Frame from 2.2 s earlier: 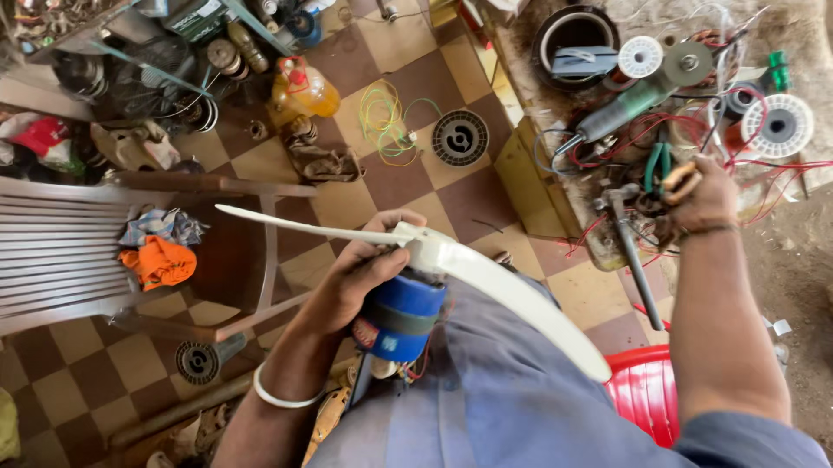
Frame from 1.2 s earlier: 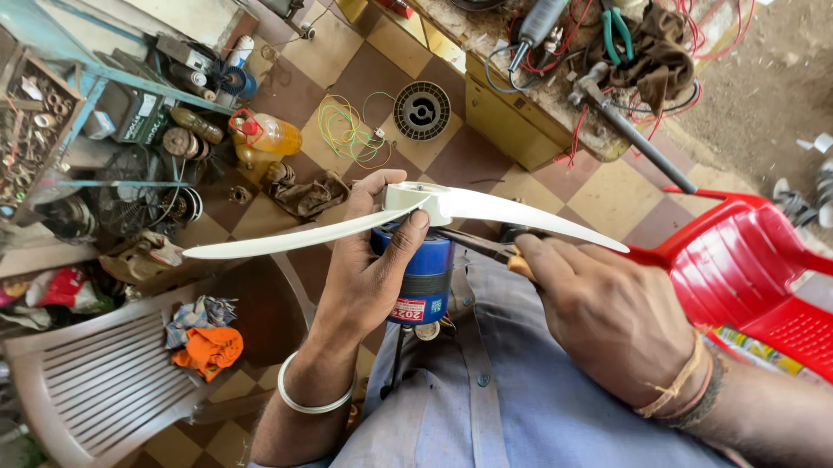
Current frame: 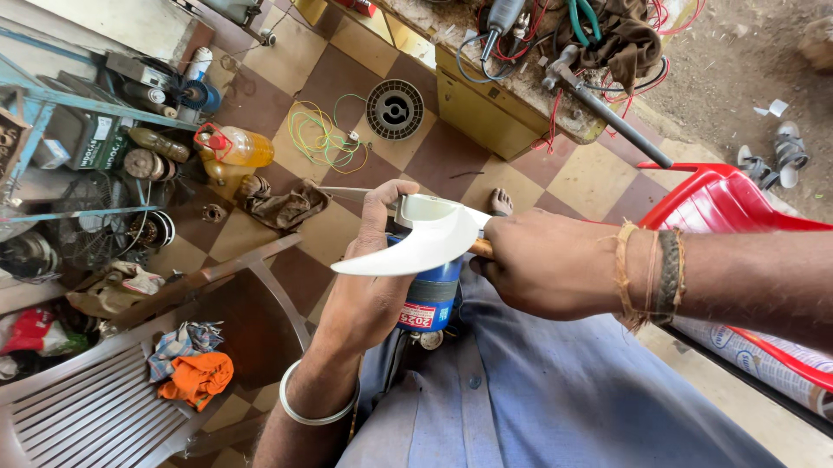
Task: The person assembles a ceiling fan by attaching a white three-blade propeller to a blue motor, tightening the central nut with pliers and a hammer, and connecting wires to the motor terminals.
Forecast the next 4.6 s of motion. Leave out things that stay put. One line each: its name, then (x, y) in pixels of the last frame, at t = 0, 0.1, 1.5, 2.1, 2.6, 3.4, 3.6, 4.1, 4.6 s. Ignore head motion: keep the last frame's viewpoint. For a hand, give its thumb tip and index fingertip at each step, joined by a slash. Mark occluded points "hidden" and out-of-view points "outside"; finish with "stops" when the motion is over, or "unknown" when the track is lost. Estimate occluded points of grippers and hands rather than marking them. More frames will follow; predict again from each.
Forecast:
blue motor with white three-blade propeller: (424, 257) (419, 256) (404, 252) (397, 242) (392, 241) (375, 244) (376, 244) (375, 241) (350, 241)
orange-handled long-nose pliers: (482, 247) (480, 246) (457, 240) (447, 237) (447, 230) (699, 177) (689, 193) (549, 234) (470, 247)
left hand: (431, 236)/(415, 186) (426, 237)/(412, 180) (408, 237)/(420, 212) (405, 219)/(355, 169) (419, 265)/(384, 201) (365, 280)/(373, 205) (367, 281)/(375, 204) (394, 276)/(372, 205) (382, 266)/(345, 213)
right hand: (490, 270)/(507, 269) (490, 269)/(501, 266) (485, 265)/(484, 260) (474, 256)/(486, 255) (479, 256)/(499, 255) (628, 254)/(620, 247) (626, 259)/(614, 250) (559, 255)/(576, 240) (510, 260)/(499, 245)

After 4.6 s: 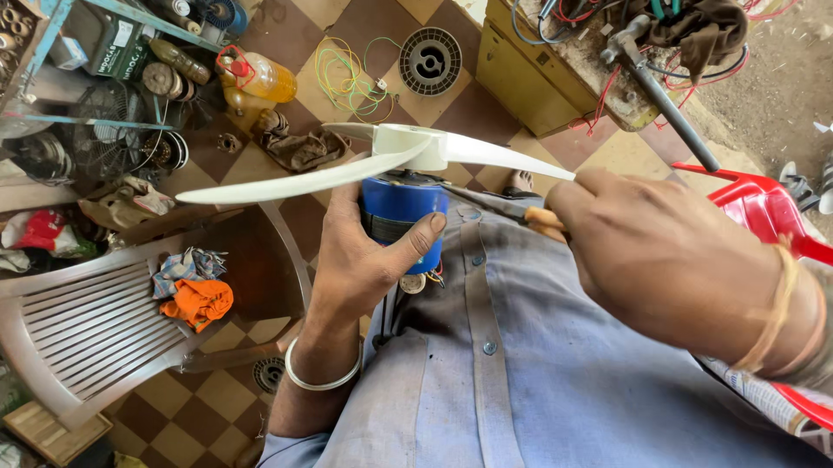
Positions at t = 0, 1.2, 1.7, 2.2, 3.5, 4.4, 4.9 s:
blue motor with white three-blade propeller: (406, 192) (423, 193) (432, 203) (419, 234) (409, 232) (414, 200) (394, 201)
orange-handled long-nose pliers: (531, 218) (494, 199) (504, 210) (514, 220) (496, 210) (484, 199) (651, 289)
left hand: (438, 224)/(403, 162) (459, 222)/(393, 147) (439, 198)/(399, 144) (418, 272)/(480, 202) (428, 204)/(426, 190) (441, 227)/(403, 165) (400, 237)/(385, 157)
right hand: (574, 238)/(564, 221) (513, 220)/(497, 195) (518, 220)/(501, 202) (514, 234)/(491, 206) (501, 225)/(512, 215) (502, 223)/(513, 221) (615, 308)/(632, 314)

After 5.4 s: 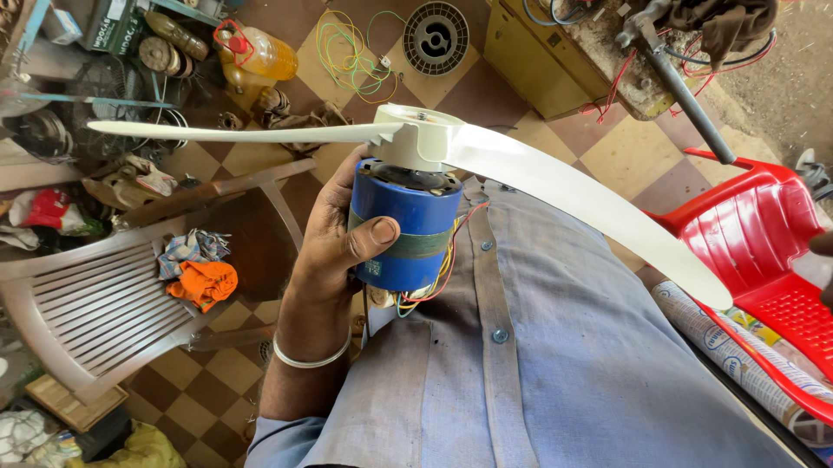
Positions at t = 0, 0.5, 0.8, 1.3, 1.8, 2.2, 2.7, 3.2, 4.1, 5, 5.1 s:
blue motor with white three-blade propeller: (409, 195) (431, 192) (413, 219) (414, 239) (450, 219) (466, 122) (463, 146) (394, 170) (504, 182) (497, 213) (487, 220)
orange-handled long-nose pliers: (727, 205) (786, 136) (667, 121) outside outside stops
metal hammer: (675, 83) (675, 83) (675, 83) (675, 83) (675, 83) (675, 83) hidden hidden (667, 10) outside (759, 150)
small metal sleeve: hidden hidden hidden hidden hidden hidden (560, 88) (362, 167) hidden (514, 199) (503, 207)
left hand: (389, 227)/(403, 146) (415, 223)/(399, 143) (401, 250)/(404, 173) (409, 282)/(384, 203) (455, 280)/(410, 183) (494, 188)/(440, 67) (485, 200)/(411, 91) (428, 200)/(353, 105) (525, 191)/(456, 92) (498, 231)/(444, 149) (490, 235)/(434, 153)
right hand: (715, 272)/(715, 288) (720, 168)/(712, 183) (665, 118)/(678, 131) outside (691, 45)/(679, 49) outside (612, 113)/(568, 37) (407, 191)/(329, 144) (695, 16)/outside outside outside

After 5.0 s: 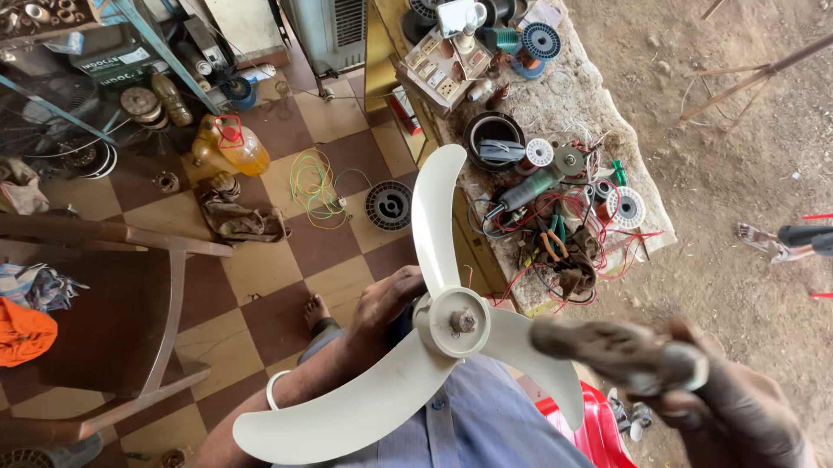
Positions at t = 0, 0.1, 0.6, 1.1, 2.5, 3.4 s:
blue motor with white three-blade propeller: (450, 325) (444, 327) (410, 329) (406, 337) (399, 345) (410, 327)
metal hammer: (618, 356) (574, 358) (505, 337) (489, 341) (502, 346) (492, 328)
small metal sleeve: (462, 320) (456, 322) (424, 325) hidden hidden (423, 321)
left hand: (443, 339)/(437, 278) (439, 340)/(432, 277) (411, 346)/(401, 276) (408, 354)/(398, 283) (399, 363)/(390, 290) (411, 340)/(400, 275)
right hand: (693, 357)/(656, 329) (663, 376)/(626, 337) (547, 375)/(513, 307) (535, 363)/(505, 304) (564, 348)/(534, 292) (537, 370)/(508, 312)

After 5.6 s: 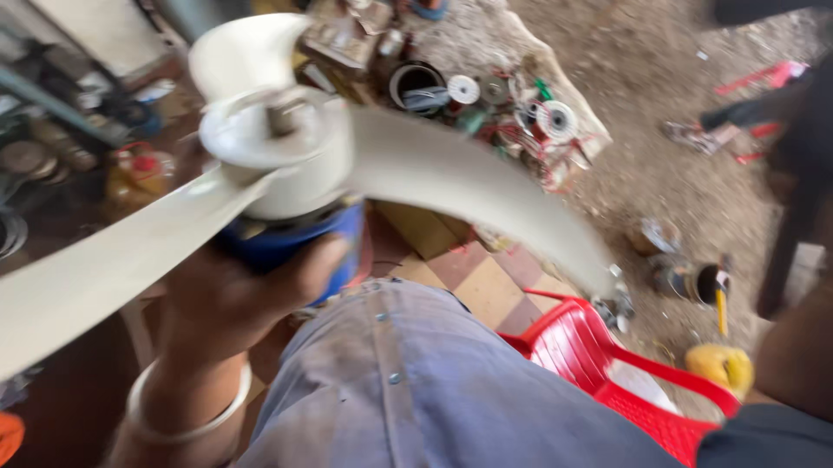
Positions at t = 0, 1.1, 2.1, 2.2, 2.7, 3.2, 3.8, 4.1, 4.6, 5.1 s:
blue motor with white three-blade propeller: (284, 189) (436, 253) (437, 229) (437, 228) (464, 234) (473, 227) (532, 186) (535, 184) (539, 185) (535, 171)
metal hammer: hidden (532, 223) (531, 156) stops
brown cloth rag: (519, 192) (519, 192) (519, 192) (519, 192) (519, 192) (521, 193) (536, 184) (511, 183) (518, 185) (527, 186)
small metal sleeve: (285, 114) (440, 242) hidden hidden hidden hidden hidden hidden hidden hidden
left hand: (343, 239)/(293, 141) (453, 250)/(428, 198) (423, 250)/(408, 192) (418, 247)/(408, 195) (452, 244)/(435, 210) (473, 238)/(443, 206) (530, 199)/(523, 166) (533, 199)/(529, 163) (535, 195)/(529, 160) (544, 179)/(522, 146)

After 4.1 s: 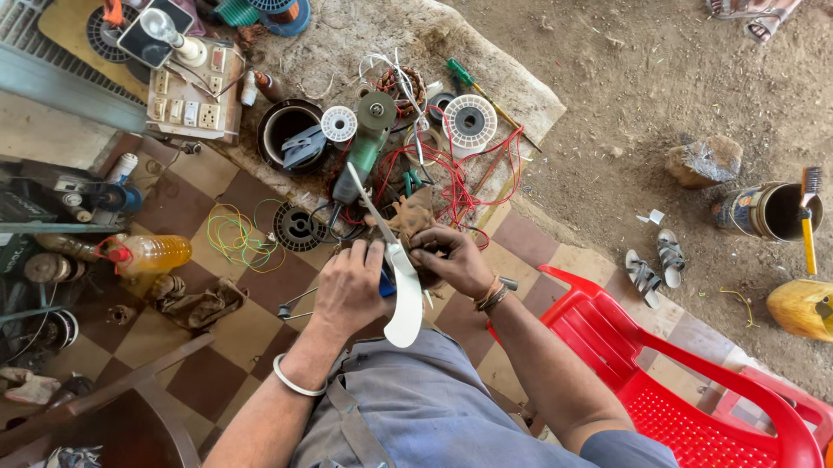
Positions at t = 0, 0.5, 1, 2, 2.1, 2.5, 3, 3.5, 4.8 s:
blue motor with white three-blade propeller: (394, 266) (399, 266) (380, 258) (197, 346) (186, 343) (128, 299) (71, 267) (58, 274) (253, 423)
brown cloth rag: (416, 224) (427, 223) (435, 224) (419, 226) (451, 220) (435, 223) stops
black ribbed cap nut: hidden hidden hidden hidden hidden hidden hidden (287, 177) (292, 392)
left hand: (396, 285)/(377, 243) (397, 280)/(375, 240) (395, 264)/(355, 230) (239, 356)/(186, 335) (225, 354)/(174, 334) (155, 321)/(113, 290) (85, 294)/(54, 253) (85, 301)/(40, 260) (248, 440)/(217, 388)
right hand: (420, 250)/(414, 245) (432, 257)/(426, 242) (436, 219)/(429, 204) (398, 211)/(398, 204) (374, 215)/(375, 209) (283, 188)/(292, 181) (292, 176)/(298, 176) (276, 186)/(291, 161) (305, 407)/(286, 360)

